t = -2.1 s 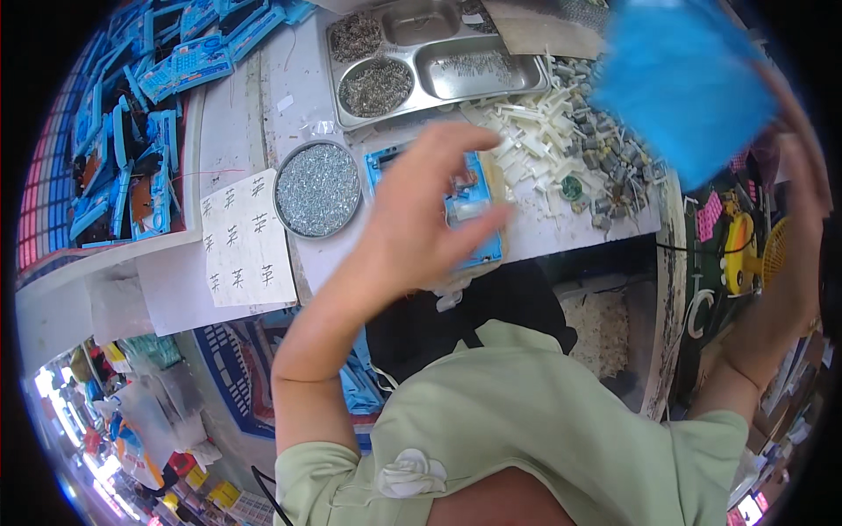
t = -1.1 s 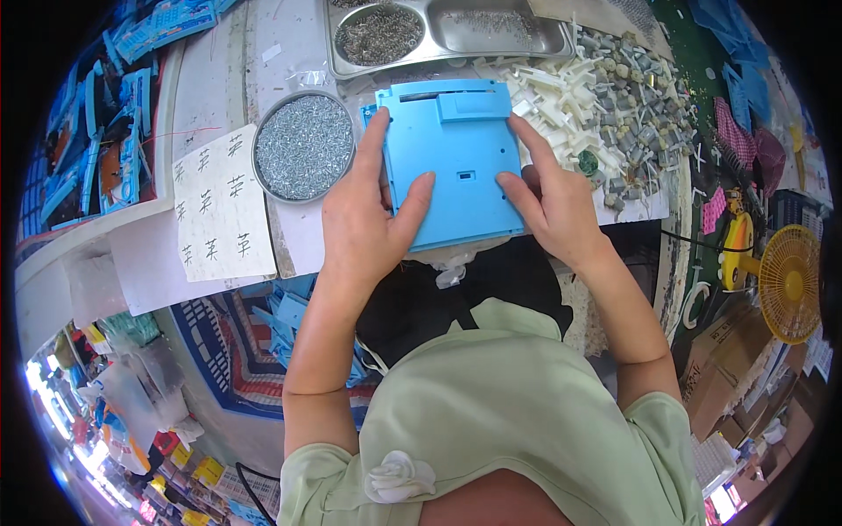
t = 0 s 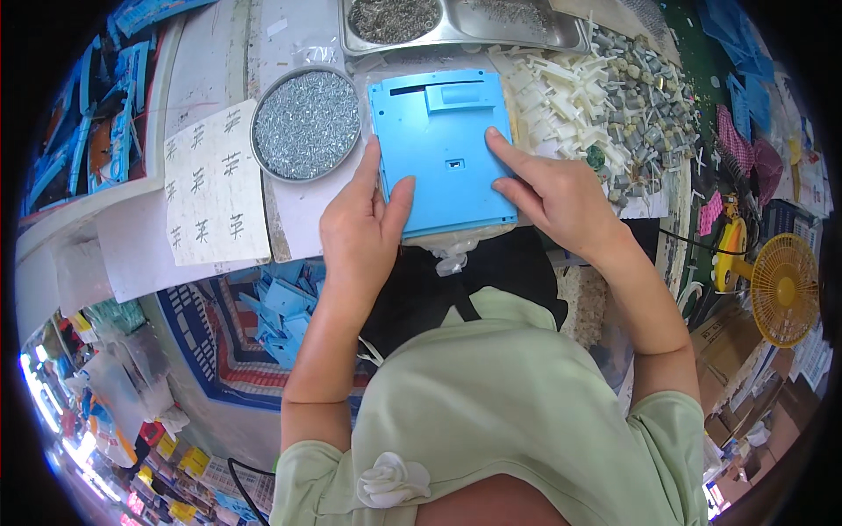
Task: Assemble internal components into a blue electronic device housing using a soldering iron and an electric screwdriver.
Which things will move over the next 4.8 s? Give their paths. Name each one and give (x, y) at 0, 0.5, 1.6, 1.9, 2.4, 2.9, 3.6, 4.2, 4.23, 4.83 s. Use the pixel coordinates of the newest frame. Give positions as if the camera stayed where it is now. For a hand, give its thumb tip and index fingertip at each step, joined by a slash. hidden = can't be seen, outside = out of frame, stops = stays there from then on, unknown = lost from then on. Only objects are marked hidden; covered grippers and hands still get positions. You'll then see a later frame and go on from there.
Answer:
left hand: (409, 181)/(371, 136) (407, 235)/(381, 141) (319, 138)/(311, 140) (300, 127)/(288, 135) (327, 117)/(316, 119) (403, 138)/(405, 152) (355, 159)/(355, 161) (390, 97)/(369, 106) (391, 97)/(368, 105) (394, 101)/(366, 113)
right hand: (503, 184)/(489, 131) (505, 199)/(484, 131) (347, 94)/(350, 83) (332, 81)/(333, 71) (496, 76)/(499, 75) (428, 149)/(423, 126) (542, 125)/(541, 119) (523, 138)/(524, 131) (523, 139)/(524, 132) (508, 145)/(509, 136)

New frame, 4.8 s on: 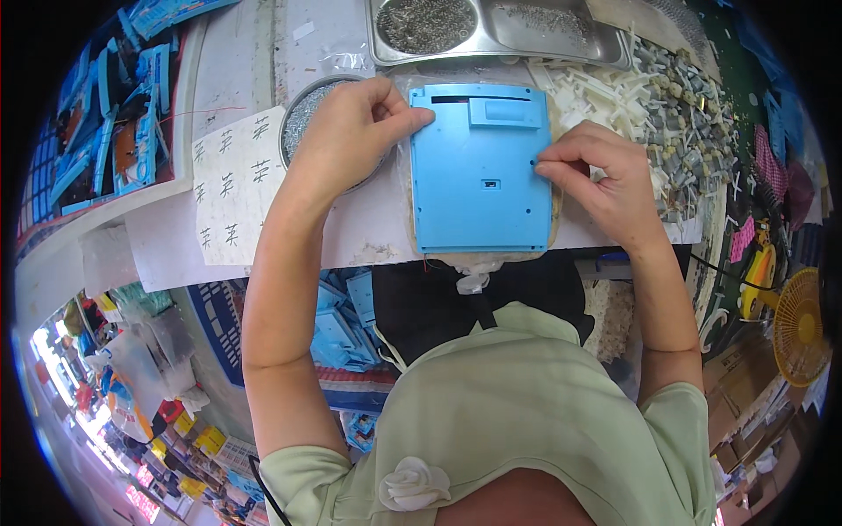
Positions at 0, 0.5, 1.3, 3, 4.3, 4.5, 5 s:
grey electric screwdriver: hidden hidden hidden outside (701, 312) (683, 315) (655, 312)
left hand: (426, 117)/(397, 128) (345, 121)/(329, 114) (429, 153)/(424, 163) (365, 156)/(354, 151) (489, 209)/(484, 204) (494, 211)/(482, 210) (497, 216)/(483, 212)
right hand: (544, 169)/(545, 159) (544, 175)/(537, 157) (557, 187)/(558, 162) unknown

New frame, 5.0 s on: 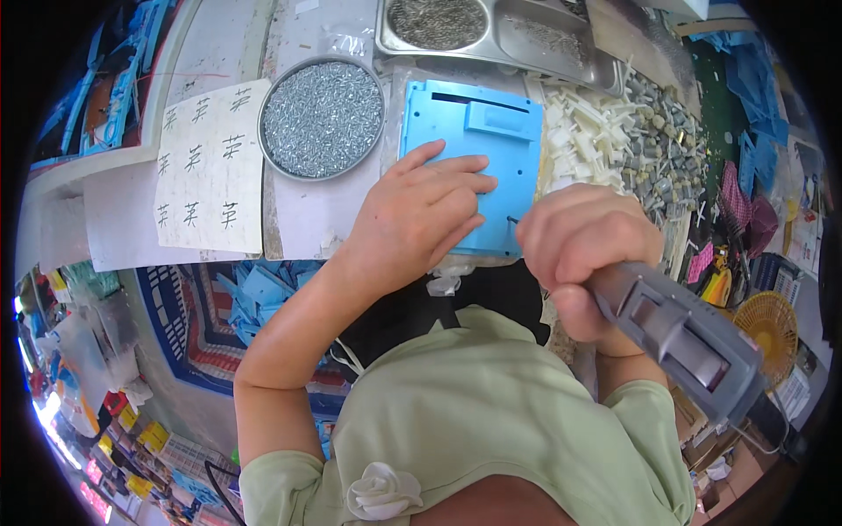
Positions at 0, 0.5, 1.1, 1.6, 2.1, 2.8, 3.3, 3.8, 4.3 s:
grey electric screwdriver: (651, 316) (680, 307) (680, 234) (681, 88) (670, 67) (712, 214) (645, 116) outside (519, 2)
left hand: (478, 217)/(467, 210) (480, 219)/(473, 205) (484, 220)/(467, 212) (482, 220)/(465, 213) (483, 216)/(467, 210) (464, 205)/(465, 196) (415, 171)/(408, 172) (461, 200)/(436, 205) (461, 196)/(438, 201)
right hand: (557, 314)/(576, 273) (595, 328)/(603, 281) (574, 218)/(589, 200) (602, 76)/(605, 70) (598, 62)/(577, 50) (718, 321)/(684, 202) (679, 176)/(603, 81) (422, 1)/(427, 10) (400, 59)/(429, 59)

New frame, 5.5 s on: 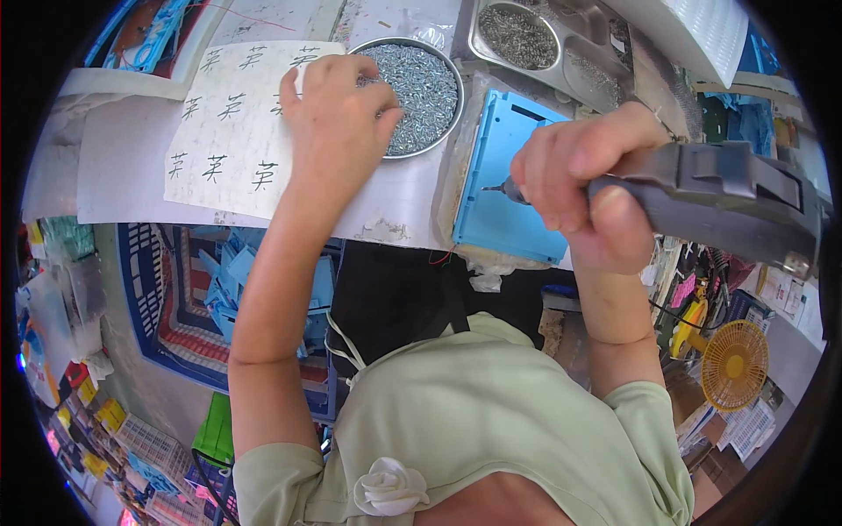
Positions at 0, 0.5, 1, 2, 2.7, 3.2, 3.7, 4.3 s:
blue plastic back cover: (521, 178) (521, 178) (521, 178) (521, 178) (521, 178) (242, 163) (269, 319) hidden
grey electric screwdriver: (671, 195) (627, 236) (664, 277) (730, 282) (720, 280) (734, 254) (714, 190) (755, 196)
blue device housing with circuit board: (147, 29) (147, 29) (147, 29) (147, 29) (147, 29) (147, 29) (147, 29) (163, 7)
left hand: (391, 106)/(386, 91) (423, 131)/(409, 136) (463, 217)/(467, 210) (502, 211)/(545, 193) (521, 208)/(554, 188) (190, 199)/(146, 195) (226, 295)/(211, 308) (164, 23)/(197, 10)
right hand: (604, 213)/(593, 152) (487, 236)/(512, 198) (640, 334)/(606, 240) (718, 290)/(709, 244) (674, 262)/(661, 231) (779, 310)/(806, 250) (744, 180)/(727, 143) (740, 199)/(738, 144)

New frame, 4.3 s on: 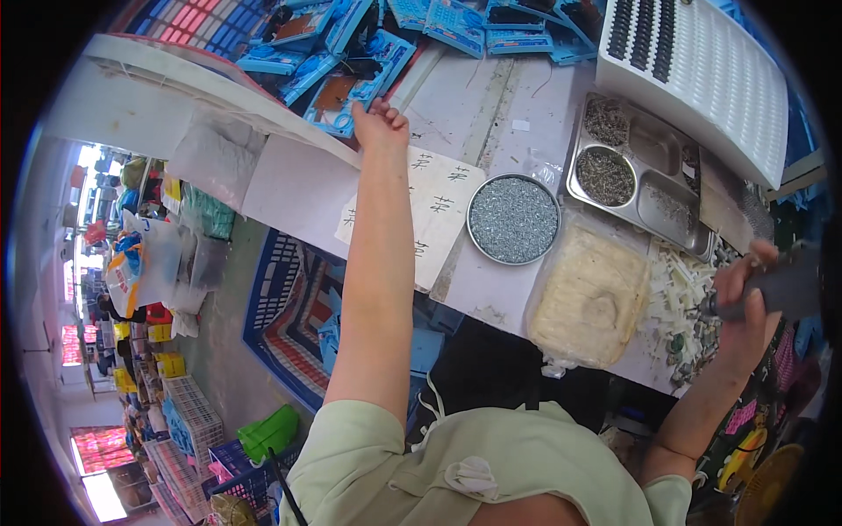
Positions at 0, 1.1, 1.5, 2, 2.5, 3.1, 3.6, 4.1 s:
grey electric screwdriver: (774, 289) hidden hidden hidden hidden (770, 158) (770, 158) hidden
blue device housing with circuit board: (350, 89) (597, 293) stops
left hand: (350, 102)/(377, 103) (559, 351)/(574, 337) (556, 350)/(572, 333) (566, 389)/(584, 379) (519, 368)/(515, 365) (530, 347)/(536, 336) (527, 352)/(531, 340) (527, 344)/(534, 334)
right hand: (753, 295)/(762, 245) (624, 275)/(638, 272) (631, 281)/(643, 281) (590, 389)/(597, 364) (537, 354)/(545, 335) (740, 212)/(740, 208) outside unknown

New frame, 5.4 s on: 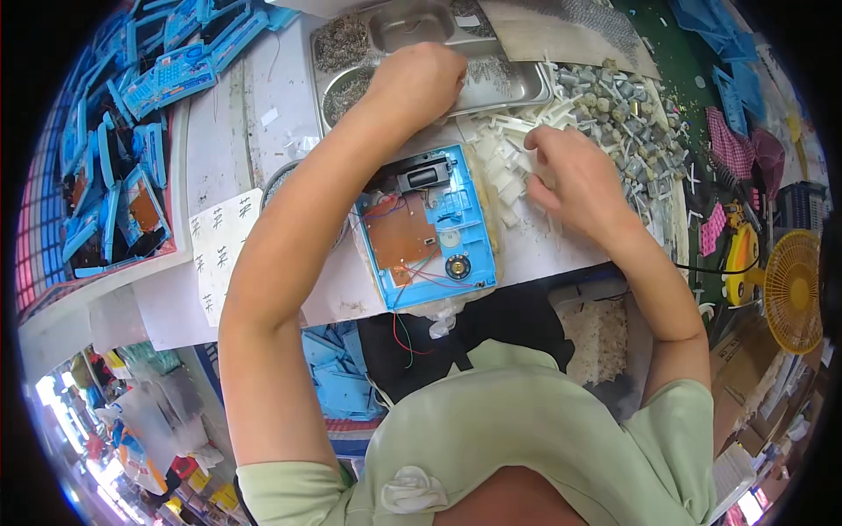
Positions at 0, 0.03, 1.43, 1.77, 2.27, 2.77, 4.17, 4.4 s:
white plastic latch piece: hidden hidden (555, 245) (506, 235) (460, 235) (459, 233) (479, 232) (479, 232)
small grey motor: hidden hidden hidden hidden hidden hidden (627, 201) (649, 197)
left hand: (461, 90)/(452, 84) (460, 86)/(450, 81) (471, 233)/(468, 224) (446, 228)/(443, 220) (431, 231)/(428, 228) (425, 231)/(419, 229) (651, 190)/(612, 191) (639, 70)/(637, 64)
right hand: (540, 177)/(539, 155) (541, 177)/(539, 151) (563, 254)/(559, 228) (530, 239)/(530, 223) (491, 232)/(482, 215) (476, 240)/(475, 218) (631, 210)/(639, 198) (661, 211)/(655, 208)

